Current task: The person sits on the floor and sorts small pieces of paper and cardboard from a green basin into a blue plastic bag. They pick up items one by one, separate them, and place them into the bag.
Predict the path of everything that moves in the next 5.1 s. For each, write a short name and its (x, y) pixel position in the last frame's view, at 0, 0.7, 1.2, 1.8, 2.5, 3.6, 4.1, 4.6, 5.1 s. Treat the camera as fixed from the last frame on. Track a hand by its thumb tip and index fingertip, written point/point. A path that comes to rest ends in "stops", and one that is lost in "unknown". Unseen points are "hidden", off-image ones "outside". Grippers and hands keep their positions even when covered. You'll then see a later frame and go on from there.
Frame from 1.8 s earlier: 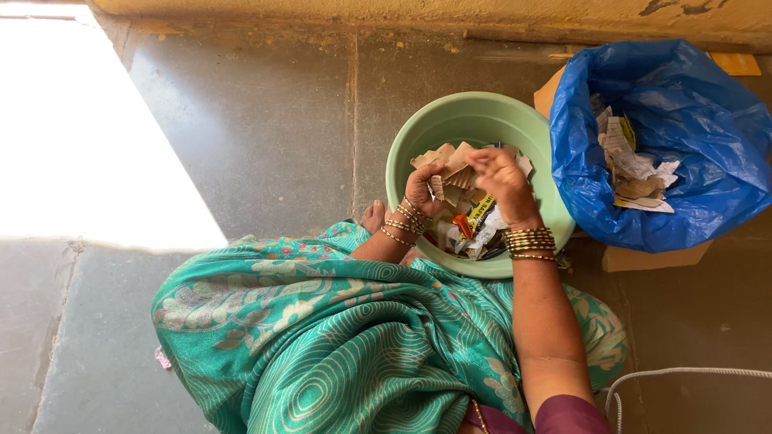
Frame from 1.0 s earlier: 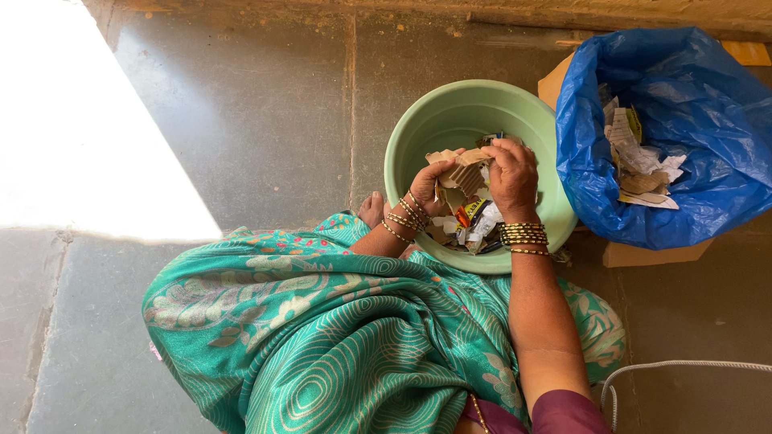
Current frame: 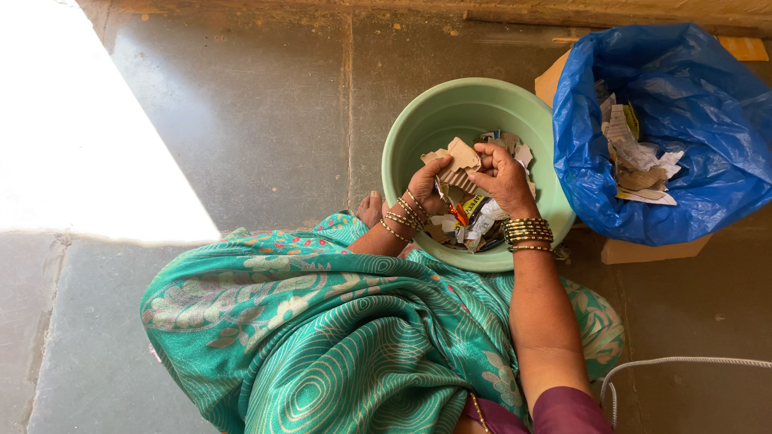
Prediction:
small pale cardboard scrap: (463, 153) (622, 141) hidden hidden hidden hidden hidden hidden hidden
ribbed cardboard strip: (458, 178) (465, 177) (465, 179) (466, 165) (588, 132) (683, 179) stops
torn tan cardboard piece: hidden hidden hidden hidden (445, 159) (452, 166) (451, 169) (459, 150) (460, 155)
left hand: (447, 155)/(466, 158) (446, 155)/(464, 156) (452, 157)/(469, 158) (443, 151)/(453, 144) (441, 150)/(454, 142) (446, 154)/(462, 143) (446, 157)/(461, 142) (442, 154)/(462, 137) (450, 158)/(465, 145)
right hand: (469, 175)/(476, 147) (619, 157)/(676, 143) (476, 161)/(484, 143) (505, 151)/(507, 142) (588, 133)/(591, 120) (473, 171)/(479, 153) (465, 187)/(469, 153) (482, 167)/(488, 144) (496, 156)/(496, 144)

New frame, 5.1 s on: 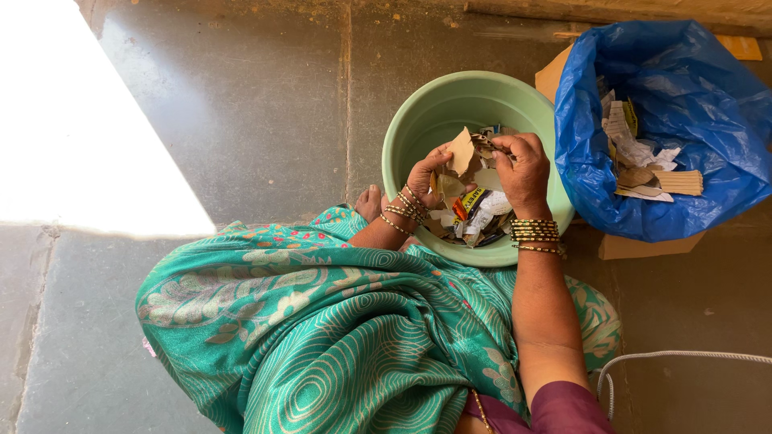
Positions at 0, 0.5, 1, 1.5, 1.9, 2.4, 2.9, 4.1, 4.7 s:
torn tan cardboard piece: (460, 151) (461, 148) (464, 153) (460, 155) (466, 157) (614, 149) hidden hidden hidden
pointed cardboard scrap: hidden hidden hidden hidden hidden (468, 151) (464, 154) (601, 122) (636, 177)
left hand: (449, 154)/(464, 141) (447, 150)/(458, 141) (446, 150)/(460, 145) (438, 142)/(464, 142) (438, 142)/(456, 142) (438, 143)/(453, 142) (439, 145)/(457, 145) (434, 142)/(452, 141) (434, 147)/(443, 137)
right hand: (496, 153)/(497, 141) (622, 140)/(663, 125) (470, 152)/(478, 145) (478, 149)/(481, 146) (486, 151)/(487, 153) (643, 145)/(690, 138) (466, 163)/(478, 137) (602, 134)/(637, 121) (447, 200)/(443, 168)

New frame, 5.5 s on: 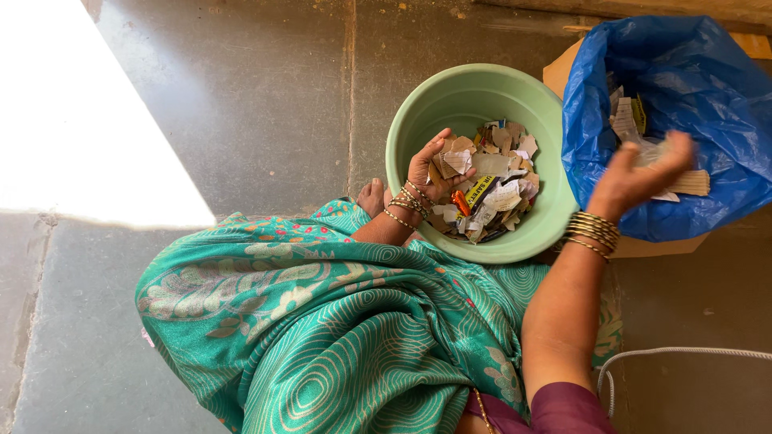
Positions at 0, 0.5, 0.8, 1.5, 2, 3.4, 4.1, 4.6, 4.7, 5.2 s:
pale translucent scrap: (649, 152) (650, 173) (650, 173) (650, 173) (650, 173) (650, 173) hidden hidden hidden hidden
yellow card scrap: hidden hidden hidden hidden (441, 177) (570, 124) (651, 150) stops
long clear tape strip: hidden hidden hidden hidden hidden (495, 170) (492, 164) (688, 109) (704, 126) (627, 113)
left hand: (441, 142)/(448, 129) (455, 161)/(463, 139) (457, 165)/(463, 137) (453, 159)/(457, 136) (451, 156)/(461, 135) (442, 153)/(454, 130) (441, 155)/(448, 135) (434, 150)/(444, 139) (432, 148)/(446, 140) (444, 152)/(458, 138)
right hand: (638, 148)/(671, 134) (471, 163)/(481, 137) (488, 149)/(491, 138) (495, 155)/(496, 144) (478, 165)/(473, 157) (581, 136)/(592, 109) (499, 165)/(499, 149) (641, 164)/(685, 158) (634, 163)/(674, 157) (459, 172)/(489, 135)

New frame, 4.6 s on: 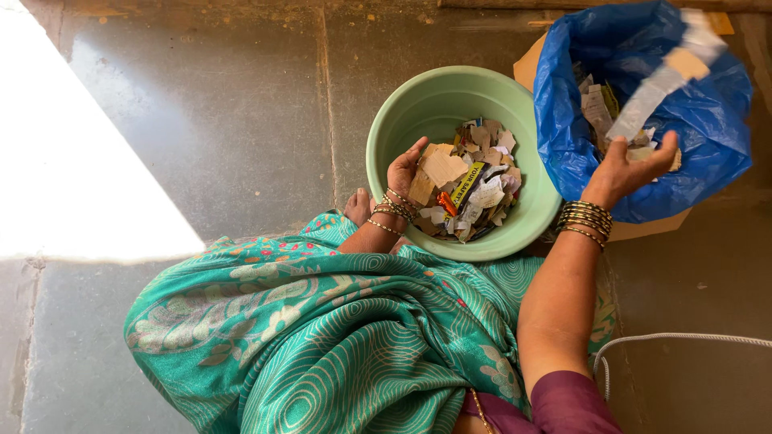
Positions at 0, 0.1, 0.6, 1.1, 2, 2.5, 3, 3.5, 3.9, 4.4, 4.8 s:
green plastic basin: (464, 163) (464, 163) (464, 163) (464, 163) (464, 163) (464, 163) (465, 157) (454, 151) stops
long clear tape strip: (661, 82) (679, 97) (594, 95) stops
flat brown cardboard piece: (444, 166) (442, 165) (448, 158) (535, 120) (618, 120) stops
long brown cardboard piece: (421, 187) (422, 185) (432, 179) (437, 168) (587, 139) (583, 133) stops
left hand: (416, 151)/(425, 138) (414, 149)/(427, 140) (426, 152)/(438, 137) (433, 163)/(432, 140) (426, 154)/(426, 141) (455, 120)/(441, 108) (442, 99)/(427, 89) (427, 172)/(424, 167) (424, 188)/(421, 183) (425, 168)/(422, 161) (412, 162)/(409, 155)
right hand: (622, 142)/(665, 131) (615, 141)/(653, 131) (442, 170)/(467, 130) (545, 135)/(568, 116) (617, 143)/(679, 131) (502, 145)/(504, 134) (496, 174)/(505, 153) (473, 182)/(486, 146) (467, 189)/(486, 144) (418, 199)/(416, 164) (453, 163)/(460, 146)

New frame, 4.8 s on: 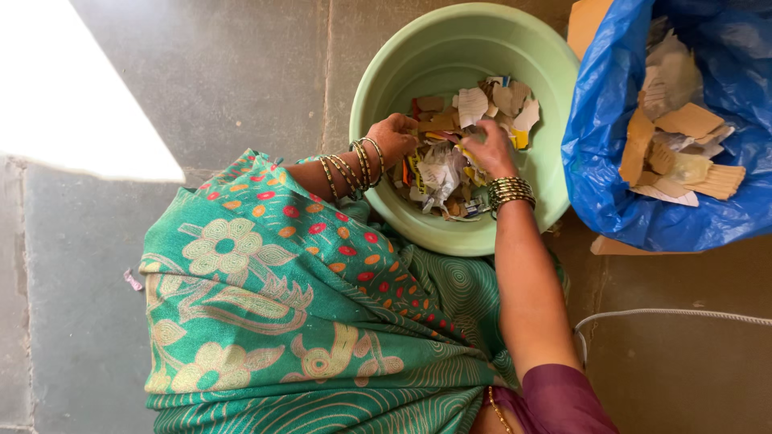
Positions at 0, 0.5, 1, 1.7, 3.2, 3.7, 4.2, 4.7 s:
handful of paper scraps: hidden (434, 141) (456, 136) (448, 156) (442, 154) (438, 157) stops
left hand: (415, 141)/(415, 127) (422, 145)/(424, 133) (441, 148)/(422, 125) (444, 151)/(445, 139) (441, 164)/(444, 145) stops
right hand: (467, 141)/(481, 120) (453, 138)/(453, 125) (456, 146)/(454, 135) (461, 172)/(462, 159) (449, 166)/(461, 141) (445, 166)/(454, 152) (466, 164)/(471, 159) (466, 172)/(469, 167)

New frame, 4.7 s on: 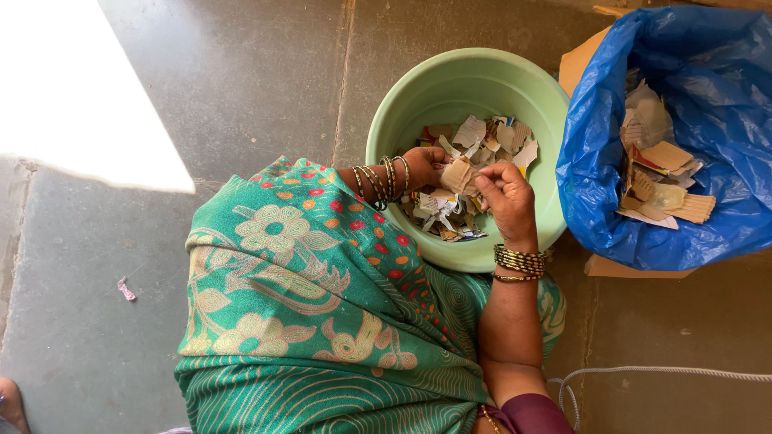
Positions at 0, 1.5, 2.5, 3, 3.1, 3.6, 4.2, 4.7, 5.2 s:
small square cardboard scrap: (458, 175) (616, 157) (663, 188) (663, 188) (663, 188) (663, 188) hidden hidden hidden
thin brown paper scrap: hidden hidden hidden hidden hidden (471, 159) (662, 190) stops
red and white scrap: hidden (448, 171) (453, 175) (459, 173) (457, 172) (453, 163) (458, 172) (496, 163) (633, 141)
right hand: (479, 179)/(482, 174) (614, 163)/(633, 163) (464, 180)/(469, 159) (472, 179)/(486, 152) (471, 178)/(484, 153) (483, 175)/(494, 155) (496, 168)/(503, 155) (515, 164)/(518, 154) (456, 180)/(468, 156)

